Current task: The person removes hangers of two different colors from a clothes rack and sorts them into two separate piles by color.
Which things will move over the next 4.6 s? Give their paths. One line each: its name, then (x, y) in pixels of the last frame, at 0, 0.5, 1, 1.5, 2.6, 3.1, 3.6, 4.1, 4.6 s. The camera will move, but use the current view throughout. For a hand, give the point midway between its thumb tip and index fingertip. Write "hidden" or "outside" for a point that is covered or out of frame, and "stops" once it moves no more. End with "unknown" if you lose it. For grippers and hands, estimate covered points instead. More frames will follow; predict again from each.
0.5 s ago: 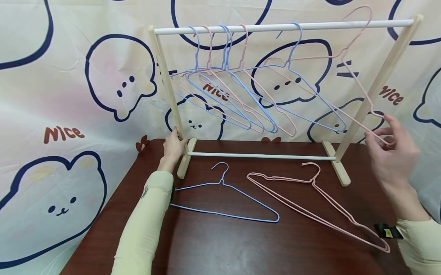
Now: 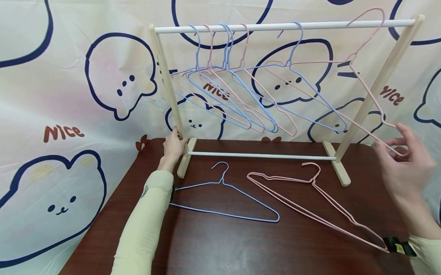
pink wire hanger: (344, 88) (356, 105) (354, 129) (346, 156) (320, 192) (316, 200) stops
right hand: (383, 132) (395, 154) (397, 176) (395, 198) (366, 220) (364, 226) (358, 221) (350, 200) (346, 172)

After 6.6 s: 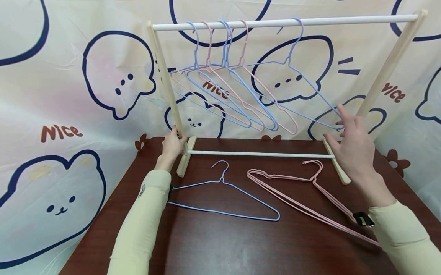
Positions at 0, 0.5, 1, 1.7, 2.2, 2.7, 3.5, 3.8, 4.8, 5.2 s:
blue wire hanger: (289, 82) (287, 84) (299, 78) (307, 96) (298, 118) (286, 133) (249, 167) (236, 176) (223, 195) (223, 195)
right hand: (327, 120) (323, 117) (333, 116) (341, 138) (334, 157) (324, 167) (287, 189) (275, 194) (261, 210) (263, 204)

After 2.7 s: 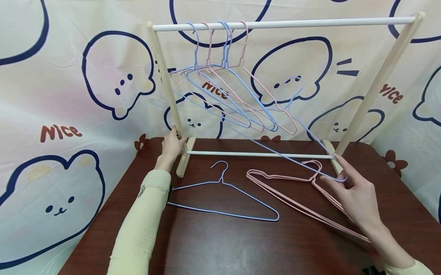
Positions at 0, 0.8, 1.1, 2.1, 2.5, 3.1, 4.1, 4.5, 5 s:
blue wire hanger: (286, 133) (249, 167) (236, 176) (222, 195) stops
right hand: (323, 168) (287, 189) (274, 194) (260, 210) (263, 204) (271, 175) (280, 123) (277, 117) (280, 116)

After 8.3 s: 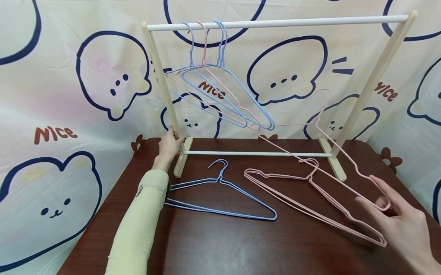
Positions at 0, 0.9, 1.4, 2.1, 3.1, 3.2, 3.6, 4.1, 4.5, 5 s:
pink wire hanger: (317, 149) (312, 181) (313, 191) (309, 195) stops
right hand: (359, 189) (356, 208) (361, 217) (367, 210) (313, 171) (310, 165) (293, 150) (275, 132) (264, 121) (257, 116)

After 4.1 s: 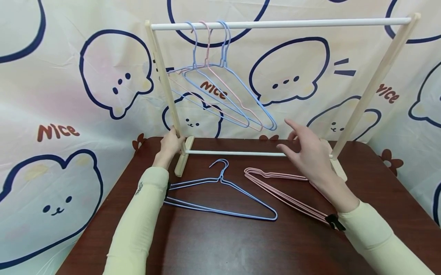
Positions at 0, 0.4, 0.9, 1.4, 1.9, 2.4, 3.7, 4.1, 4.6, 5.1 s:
blue wire hanger: (230, 85) (230, 85) (230, 84) (230, 85) (231, 85) (247, 82) (262, 125) (250, 142) (246, 154) (229, 174)
right hand: (278, 133) (266, 121) (259, 116) (258, 116) (259, 117) (274, 118) (291, 154) (285, 166) (282, 174) (264, 188)

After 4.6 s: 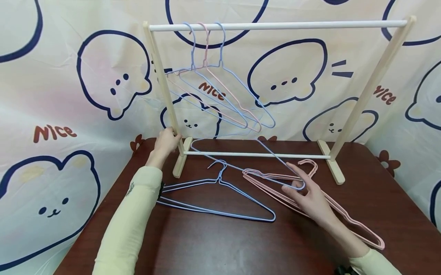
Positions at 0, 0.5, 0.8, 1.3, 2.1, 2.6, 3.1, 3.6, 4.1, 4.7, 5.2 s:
blue wire hanger: (245, 155) (227, 175) (222, 183) (220, 191) stops
blue wire hanger: (225, 86) (225, 86) (225, 86) (225, 86) (225, 86) (225, 86) (225, 86) (225, 86) (225, 86) (232, 84) (247, 75)
right hand: (281, 175) (262, 190) (254, 194) (252, 203) (256, 203) (259, 167) (267, 141) (259, 117) (254, 112) (263, 112) (277, 110)

